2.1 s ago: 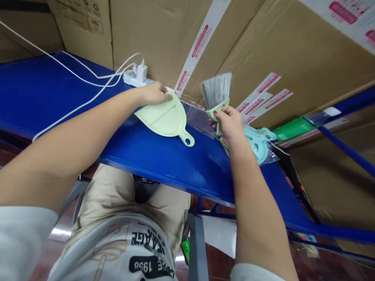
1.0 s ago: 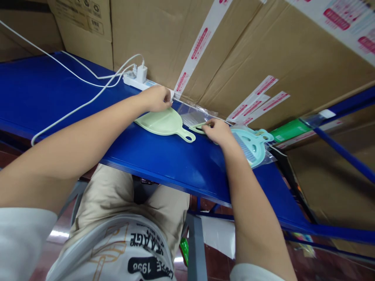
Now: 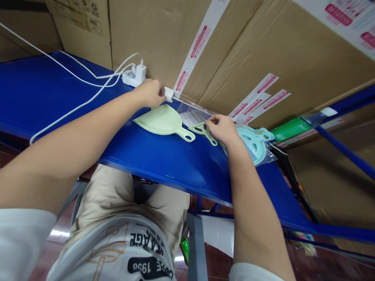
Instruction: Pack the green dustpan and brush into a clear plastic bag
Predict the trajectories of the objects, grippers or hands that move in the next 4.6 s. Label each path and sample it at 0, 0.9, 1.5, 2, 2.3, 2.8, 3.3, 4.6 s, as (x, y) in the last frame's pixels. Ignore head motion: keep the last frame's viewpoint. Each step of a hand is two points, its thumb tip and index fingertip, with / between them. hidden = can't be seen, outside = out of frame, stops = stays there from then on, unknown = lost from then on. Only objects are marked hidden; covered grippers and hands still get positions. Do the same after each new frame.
light green dustpan: (161, 122) (161, 122) (161, 122) (161, 122) (161, 122) (161, 122) (162, 119) (179, 102)
green hand brush with grey bristles: (197, 125) (195, 123) (210, 114) (168, 115) (166, 120) (165, 120) (165, 117) (179, 103)
left hand: (163, 101)/(163, 99) (165, 103)/(164, 101) (162, 103)/(163, 101) (172, 89)/(167, 99) (164, 109)/(165, 107) (159, 96)/(151, 97) (162, 100)/(157, 98) (174, 103)/(176, 101)
right hand: (204, 123)/(204, 125) (197, 131)/(202, 127) (209, 121)/(218, 114) (175, 120)/(180, 113) (178, 122)/(178, 114) (175, 128)/(179, 128) (174, 125)/(184, 132) (188, 110)/(198, 119)

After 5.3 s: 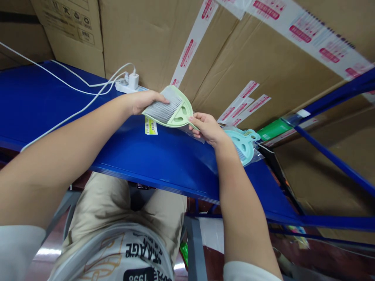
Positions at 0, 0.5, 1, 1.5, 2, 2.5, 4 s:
light green dustpan: (172, 108) (161, 95) (159, 106) (167, 103) (170, 99) (170, 102) (180, 125)
green hand brush with grey bristles: (172, 109) (162, 97) (161, 108) (168, 105) (172, 101) (171, 105) (183, 126)
clear plastic bag: (190, 132) (190, 132) (191, 124) (194, 111) (193, 106) (191, 113) (176, 127)
left hand: (170, 106)/(174, 106) (157, 91)/(158, 87) (156, 100)/(159, 96) (162, 95)/(165, 93) (163, 88)/(165, 90) (163, 91)/(163, 94) (158, 115)/(162, 110)
right hand: (181, 117)/(191, 122) (204, 110)/(204, 113) (202, 123)/(203, 121) (205, 116)/(209, 109) (206, 108)/(203, 105) (197, 111)/(197, 112) (206, 130)/(205, 125)

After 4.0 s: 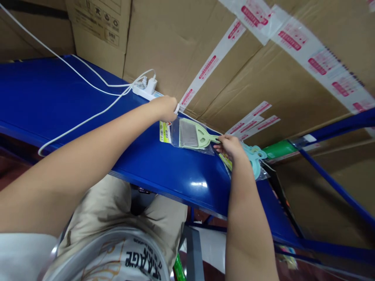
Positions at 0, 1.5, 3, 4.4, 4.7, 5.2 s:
light green dustpan: (193, 134) (197, 138) (197, 138) (212, 145) stops
green hand brush with grey bristles: (195, 135) (198, 139) (199, 139) (212, 146) stops
clear plastic bag: (190, 136) (196, 139) (195, 139) (205, 146) stops
yellow label card: (165, 132) (164, 130) (165, 129) (209, 125) (214, 125) (215, 122)
left hand: (173, 122)/(176, 117) (167, 131)/(170, 116) (167, 130)/(175, 117) (200, 129)/(208, 119) (202, 130)/(210, 119) (202, 132)/(222, 98)
right hand: (217, 141)/(217, 137) (218, 144)/(211, 145) (223, 137)/(223, 138) (221, 112)/(215, 120) (223, 113)/(218, 121) (225, 111)/(214, 119)

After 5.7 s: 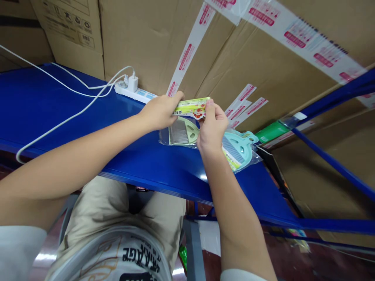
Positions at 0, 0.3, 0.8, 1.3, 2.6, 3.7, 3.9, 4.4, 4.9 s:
clear plastic bag: (179, 134) (179, 134) (179, 134) (179, 134) (179, 134) (170, 130) (169, 130) (170, 133) (171, 136)
yellow label card: (192, 107) (193, 107) (196, 108) (190, 109) (163, 111) (159, 108) (157, 108) (158, 130) (166, 130)
left hand: (172, 118)/(182, 102) (171, 117)/(178, 103) (174, 114)/(182, 87) (174, 120)/(181, 110) (165, 112)/(166, 108) (160, 108)/(163, 102) (160, 111)/(165, 99) (161, 130)/(166, 127) (167, 130)/(173, 125)
right hand: (205, 97)/(197, 106) (212, 96)/(203, 108) (217, 96)/(206, 106) (206, 97)/(197, 109) (181, 118)/(185, 120) (172, 130)/(171, 122) (174, 128)/(172, 122) stops

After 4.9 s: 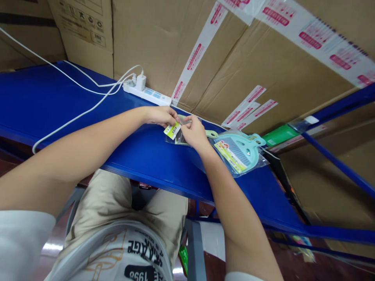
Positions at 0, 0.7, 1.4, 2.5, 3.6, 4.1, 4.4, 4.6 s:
light green dustpan: (182, 134) (182, 134) (182, 134) (182, 134) (182, 134) (194, 133) stops
green hand brush with grey bristles: (181, 137) (181, 137) (181, 137) (181, 137) (181, 137) (196, 133) stops
clear plastic bag: (179, 135) (179, 135) (186, 133) (189, 134) stops
yellow label card: (173, 130) (178, 134) (185, 127) (186, 133) (189, 133) stops
left hand: (174, 129)/(180, 125) (180, 133)/(181, 119) (181, 124)/(179, 115) (184, 131)/(186, 122) (180, 129)/(184, 113) (175, 130)/(180, 117) stops
right hand: (180, 128)/(180, 123) (181, 128)/(181, 123) (195, 122)/(195, 117) (198, 122)/(200, 118) (205, 122)/(206, 117) (209, 137)/(211, 134) (214, 135)/(215, 130) (214, 136)/(214, 130)

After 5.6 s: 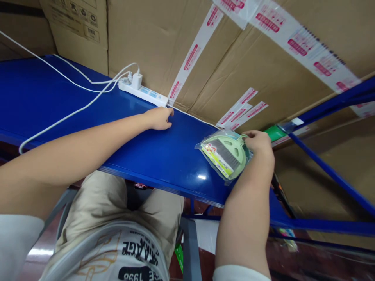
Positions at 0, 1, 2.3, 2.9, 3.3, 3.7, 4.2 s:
yellow label card: (219, 160) hidden (204, 157) (204, 157) (204, 157) (215, 162) (214, 163)
left hand: (169, 125)/(172, 117) (178, 117)/(172, 117) (180, 121)/(174, 123) (175, 130)/(174, 126) stops
right hand: (242, 140)/(239, 138) (180, 134)/(180, 136) (183, 133)/(178, 136) unknown

